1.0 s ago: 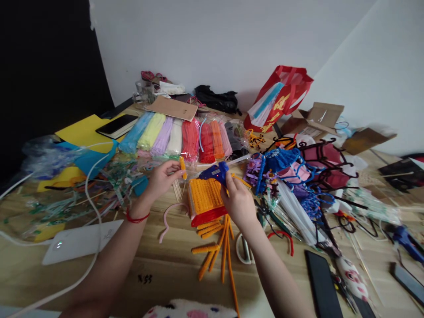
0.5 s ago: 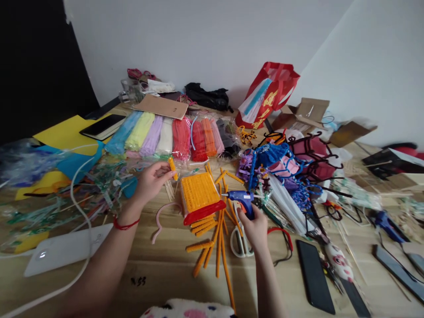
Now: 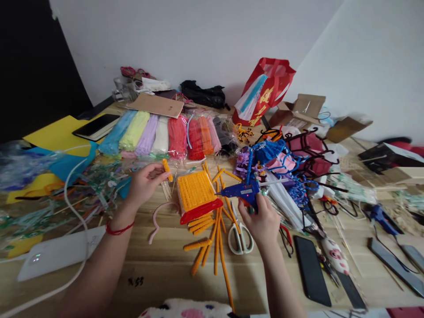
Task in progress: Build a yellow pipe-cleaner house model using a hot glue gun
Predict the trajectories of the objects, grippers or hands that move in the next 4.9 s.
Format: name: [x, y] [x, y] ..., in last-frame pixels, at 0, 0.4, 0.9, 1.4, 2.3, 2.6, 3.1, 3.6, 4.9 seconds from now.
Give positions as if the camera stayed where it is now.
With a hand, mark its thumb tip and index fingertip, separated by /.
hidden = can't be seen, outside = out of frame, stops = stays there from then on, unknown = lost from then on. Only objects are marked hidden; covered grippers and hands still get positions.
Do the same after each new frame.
short yellow pipe-cleaner piece: [168, 170] [167, 171] [168, 171] [168, 171] [167, 171] [205, 151] [279, 170] [274, 169] [273, 170]
left hand: [171, 175]/[167, 171] [170, 175]/[166, 171] [171, 175]/[167, 172] [171, 175]/[167, 172] [170, 175]/[166, 172] [213, 161]/[213, 163] [287, 183]/[277, 187] [281, 180]/[266, 184] [279, 181]/[265, 185]

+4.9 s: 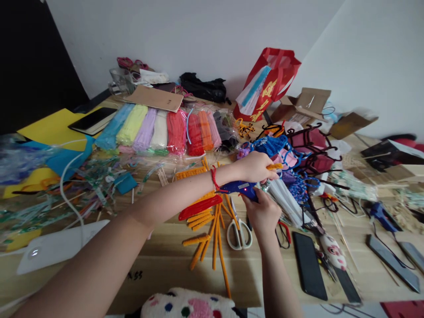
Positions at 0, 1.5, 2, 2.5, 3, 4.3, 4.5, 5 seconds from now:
right hand: [244, 191]/[251, 189] [243, 191]/[250, 191] [239, 196]/[249, 198] [241, 196]/[248, 192] [244, 198]/[248, 194] [239, 201]/[247, 196] [234, 203]/[248, 197] [244, 202]/[247, 197]

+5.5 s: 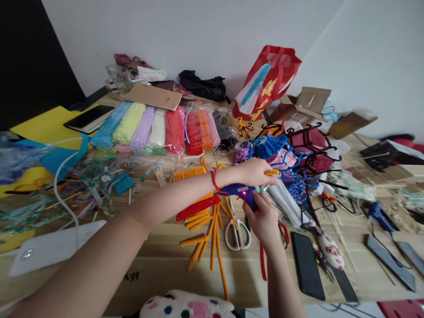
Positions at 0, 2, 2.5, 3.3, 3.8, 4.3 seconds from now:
blue hot glue gun: [241, 192] [247, 176] [232, 186] [225, 191] stops
short yellow pipe-cleaner piece: [272, 173] [249, 151] [176, 147] [176, 159] [181, 158] [181, 159]
short yellow pipe-cleaner piece: [193, 240] [193, 240] [193, 240] [223, 195] [219, 183] [216, 184]
left hand: [279, 184]/[265, 186] [255, 167]/[258, 156] [185, 152]/[188, 154] [180, 162]/[180, 153] [185, 162]/[186, 154] [185, 162]/[186, 155]
right hand: [247, 201]/[246, 194] [243, 186]/[244, 189] [234, 196]/[235, 203] [218, 203]/[219, 204] [218, 187]/[218, 189] [215, 187]/[215, 188]

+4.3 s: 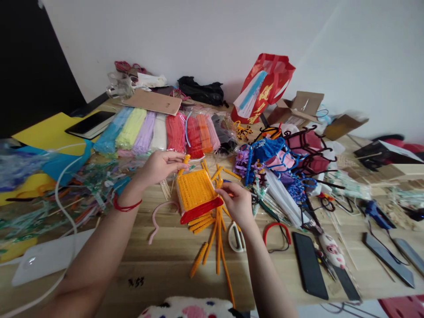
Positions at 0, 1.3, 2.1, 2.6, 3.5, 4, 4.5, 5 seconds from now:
short yellow pipe-cleaner piece: [185, 163] [187, 167] [190, 172] stops
short yellow pipe-cleaner piece: [219, 186] [217, 185] [214, 182] [211, 184] [208, 184] stops
left hand: [189, 166]/[189, 158] [188, 171]/[189, 166] [189, 175]/[195, 173] [190, 177]/[195, 175] stops
right hand: [218, 190]/[218, 190] [218, 191]/[216, 190] [214, 188]/[212, 189] [211, 189]/[210, 188] stops

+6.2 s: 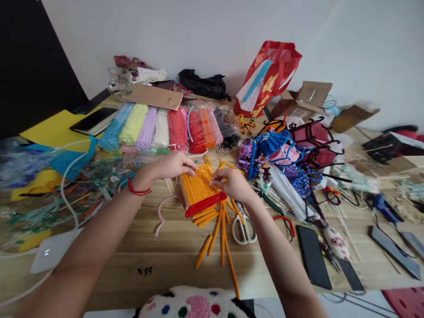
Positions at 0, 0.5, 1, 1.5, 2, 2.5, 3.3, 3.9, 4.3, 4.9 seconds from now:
blue hot glue gun: hidden hidden hidden hidden hidden hidden hidden [237, 183] [236, 183] [243, 174]
short yellow pipe-cleaner piece: [195, 168] [195, 168] [196, 168] [196, 168] [195, 168] [198, 170] [203, 172] stops
left hand: [193, 172]/[198, 172] [193, 173]/[198, 173] [193, 173]/[198, 172] [192, 173]/[199, 172] [193, 173]/[199, 171] [196, 175]/[204, 170] [202, 172]/[207, 174] [202, 172]/[206, 174] [202, 172]/[207, 174] [204, 175]/[207, 173]
right hand: [211, 183]/[211, 183] [212, 184]/[211, 183] [212, 184]/[211, 183] [212, 184]/[211, 183] [212, 184]/[210, 183] [211, 184]/[210, 183] [217, 181]/[216, 181] [244, 186]/[244, 191] [229, 187]/[242, 189] [240, 182]/[246, 183]

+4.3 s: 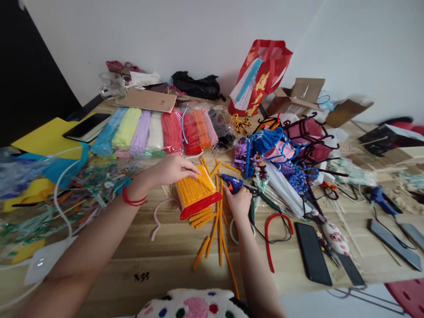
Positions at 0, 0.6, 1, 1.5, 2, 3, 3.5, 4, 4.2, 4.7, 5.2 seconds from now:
blue hot glue gun: [233, 183] [238, 173] [237, 167] [226, 162] [225, 161] [223, 158] stops
right hand: [226, 187]/[239, 188] [236, 182]/[242, 182] [231, 178]/[241, 176] [226, 176]/[236, 166] [228, 174]/[233, 163] [228, 170]/[231, 159] stops

